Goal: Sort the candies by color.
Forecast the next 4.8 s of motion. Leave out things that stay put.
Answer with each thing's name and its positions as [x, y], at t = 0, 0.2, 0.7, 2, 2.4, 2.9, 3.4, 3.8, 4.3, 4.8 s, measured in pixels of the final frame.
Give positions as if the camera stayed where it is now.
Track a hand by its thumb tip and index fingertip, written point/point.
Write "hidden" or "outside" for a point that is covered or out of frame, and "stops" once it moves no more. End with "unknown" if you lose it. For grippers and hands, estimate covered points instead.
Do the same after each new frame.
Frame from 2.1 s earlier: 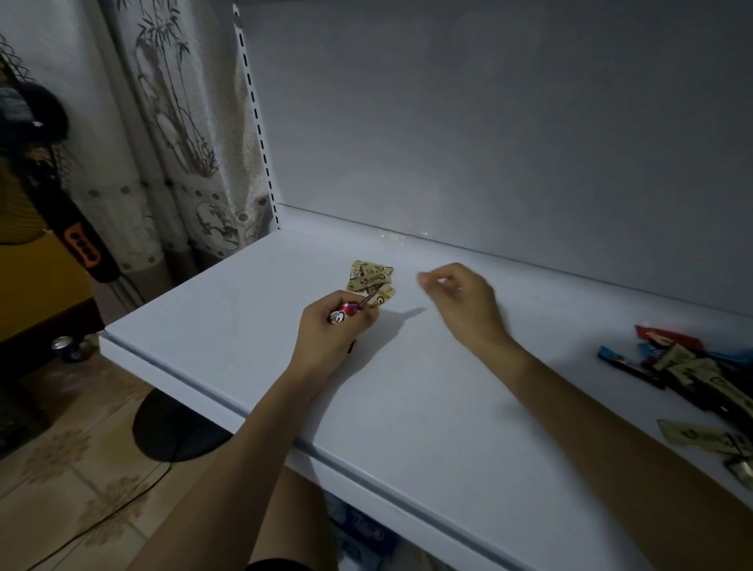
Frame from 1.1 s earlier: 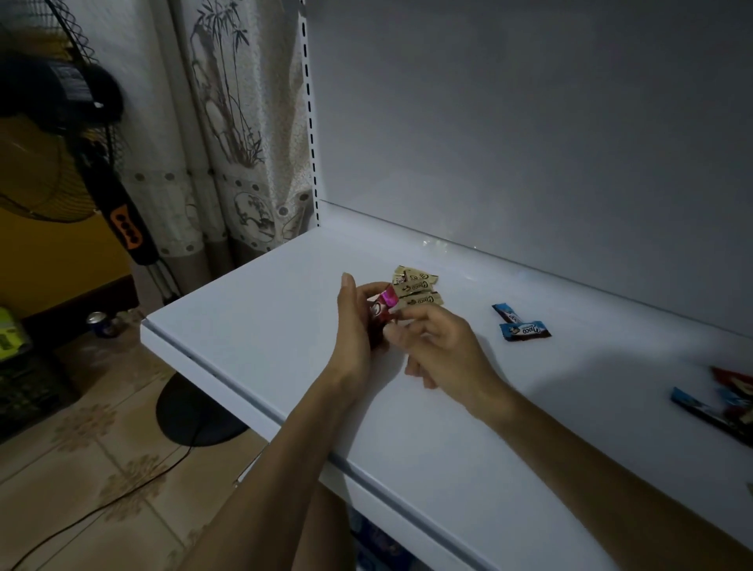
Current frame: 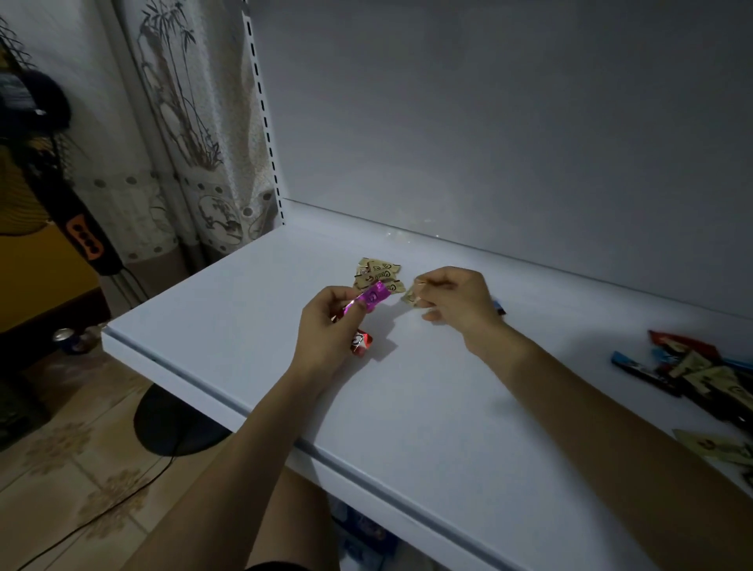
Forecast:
gold candy: [412, 294] hidden hidden [377, 280] stops
purple candy: [369, 298] [370, 293] [379, 303] [452, 406] stops
red candy: [359, 340] [356, 336] [362, 335] [387, 344] [343, 346] [337, 348] stops
left hand: [360, 300]/[365, 298] [360, 296]/[354, 293] [360, 290]/[364, 294] [374, 334]/[376, 329] [336, 336]/[327, 324] [620, 431]/[595, 357] outside outside outside outside
right hand: [417, 288]/[417, 282] [383, 284]/[386, 272] [377, 289]/[374, 294] [409, 363]/[406, 332] [430, 372]/[428, 360] [628, 430]/[632, 392] outside outside outside outside

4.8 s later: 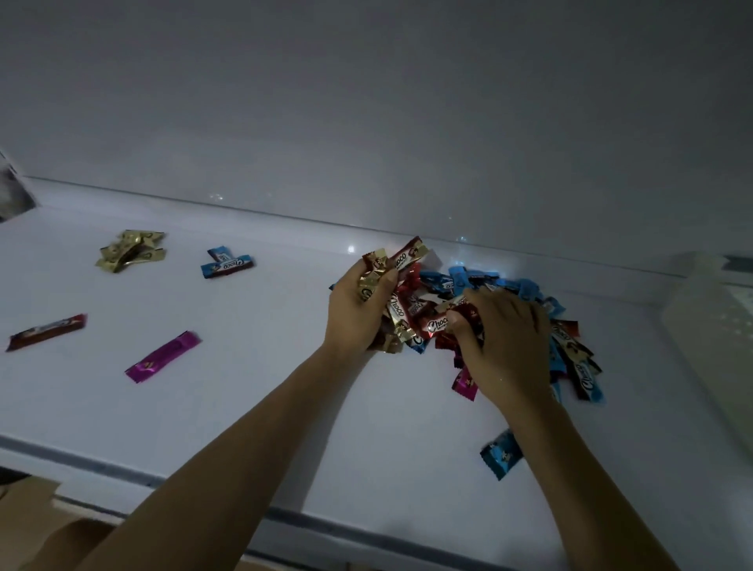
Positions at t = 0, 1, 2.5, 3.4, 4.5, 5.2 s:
handful of mostly gold candies: [388, 277] [147, 273] outside outside [7, 325] outside
purple Choco candy: hidden hidden [98, 319] [142, 282] [206, 333] [206, 333]
gold Choco candy: hidden hidden [99, 306] [187, 288] [166, 308] [141, 246]
gold Choco candy: [407, 253] [161, 235] [11, 295] [64, 305] [59, 295] [36, 284]
left hand: [392, 271]/[396, 265] [160, 264]/[166, 259] outside [45, 316]/[44, 316] [41, 316]/[42, 310] [22, 309]/[30, 299]
right hand: [456, 310]/[466, 296] [164, 264]/[153, 265] [63, 298]/[77, 311] [146, 273]/[151, 277] [130, 292]/[130, 297] [125, 235]/[126, 265]

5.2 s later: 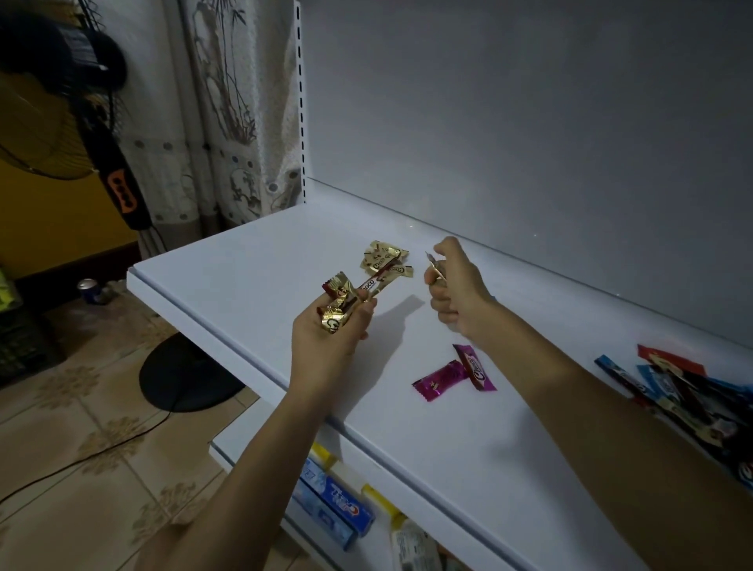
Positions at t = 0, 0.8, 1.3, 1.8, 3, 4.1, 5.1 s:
gold Choco candy: [437, 267] [364, 241] stops
gold Choco candy: [376, 281] [378, 280] [396, 260] [376, 265] [376, 265] hidden hidden
gold Choco candy: hidden hidden hidden [377, 292] [397, 264] hidden hidden
gold Choco candy: hidden hidden hidden hidden [349, 304] [384, 292] [411, 275]
left hand: [364, 300]/[367, 293] [369, 295]/[370, 289] [366, 298]/[351, 288] [378, 300]/[382, 307] [308, 287]/[356, 313] [358, 292]/[373, 300] [364, 293]/[378, 323]
right hand: [433, 255]/[430, 282] [387, 235]/[388, 257] [401, 270]/[398, 274] [382, 281]/[376, 291] [398, 238]/[392, 251] [371, 295]/[370, 301] [421, 274]/[420, 277]

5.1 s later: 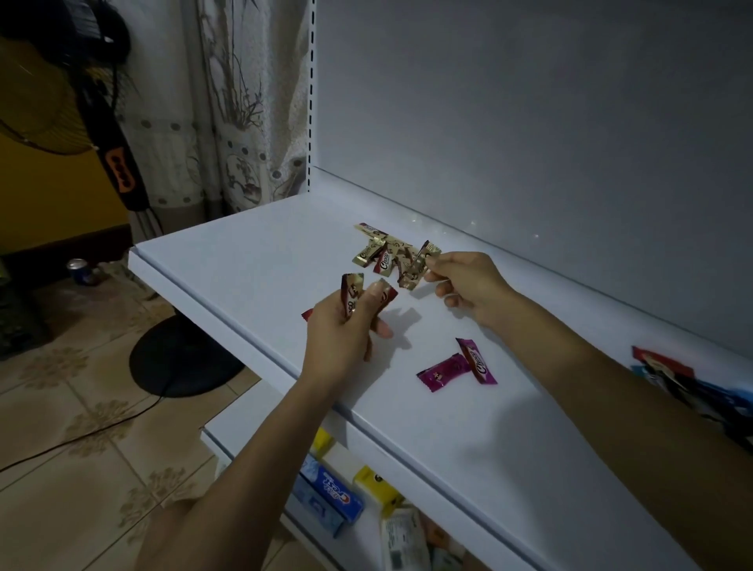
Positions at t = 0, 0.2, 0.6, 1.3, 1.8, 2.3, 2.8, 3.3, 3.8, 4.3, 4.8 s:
handful of mostly gold candies: [362, 295] [363, 293] [356, 280] hidden hidden hidden hidden hidden hidden hidden hidden
gold Choco candy: [384, 293] [379, 292] [370, 273] [411, 253] hidden hidden hidden hidden hidden hidden hidden
gold Choco candy: hidden hidden hidden [388, 291] [427, 249] hidden hidden hidden hidden hidden hidden
left hand: [374, 281]/[386, 311] [364, 274]/[374, 305] [364, 284]/[378, 291] [377, 291]/[377, 285] [423, 248]/[419, 251] [446, 257]/[444, 224] outside outside outside outside outside
right hand: [428, 265]/[426, 269] [409, 254]/[410, 260] [412, 243]/[411, 250] [413, 257]/[414, 260] [472, 290]/[463, 294] [513, 329]/[513, 319] outside outside outside outside outside

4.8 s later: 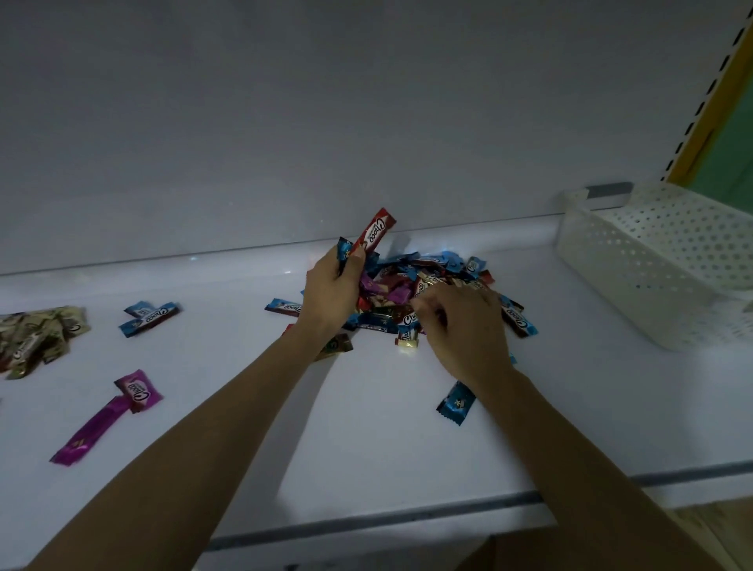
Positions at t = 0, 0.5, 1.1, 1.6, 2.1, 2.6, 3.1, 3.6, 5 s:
handful of mixed candies: [356, 259] [350, 284] [259, 309] [43, 386] outside outside outside [26, 406] outside
red Choco candy: [374, 231] [355, 241] [241, 255] outside outside outside outside stops
blue Choco candy: [344, 250] [298, 268] [230, 295] outside outside outside outside [95, 319] [103, 334]
left hand: [359, 244]/[364, 250] [349, 241]/[377, 253] [244, 276]/[280, 274] [9, 363]/[60, 346] outside outside outside outside/[26, 405] outside/[3, 367]
right hand: [419, 297]/[420, 307] [348, 289]/[378, 230] [260, 275]/[257, 263] [21, 349]/[17, 333] outside outside outside [114, 322]/[113, 318] [2, 397]/[6, 395]

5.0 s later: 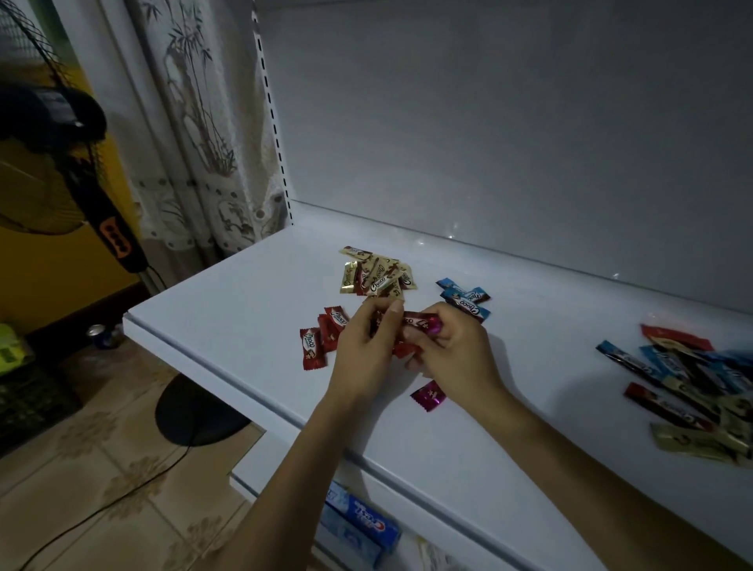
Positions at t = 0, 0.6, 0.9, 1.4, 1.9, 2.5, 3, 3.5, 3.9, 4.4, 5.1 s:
purple Choco candy: [421, 321] [424, 310] [429, 307] [432, 287] [508, 386] [508, 386] [508, 386] [508, 386] [508, 386] [508, 386] hidden
gold Choco candy: hidden [403, 325] [407, 325] [405, 318] [412, 326] [417, 330] [394, 322] [409, 308] [408, 273] [404, 268] hidden
red Choco candy: hidden [392, 348] [397, 354] [393, 348] [397, 354] [398, 358] [389, 349] [393, 315] [389, 303] [393, 301] [414, 317]
left hand: [399, 302]/[411, 305] [374, 300]/[395, 315] [388, 304]/[400, 321] [377, 300]/[388, 320] [385, 304]/[393, 329] [391, 307]/[394, 333] [374, 300]/[380, 336] [392, 300]/[405, 327] [364, 298]/[386, 324] [360, 295]/[391, 321] [396, 301]/[408, 334]
right hand: [402, 328]/[409, 329] [423, 307]/[419, 308] [426, 310]/[426, 304] [449, 285]/[443, 286] [476, 357]/[477, 334] [430, 340]/[432, 305] [406, 341]/[386, 342] [416, 299]/[404, 306] [419, 287]/[428, 275] [394, 272]/[402, 265] [430, 313]/[416, 312]

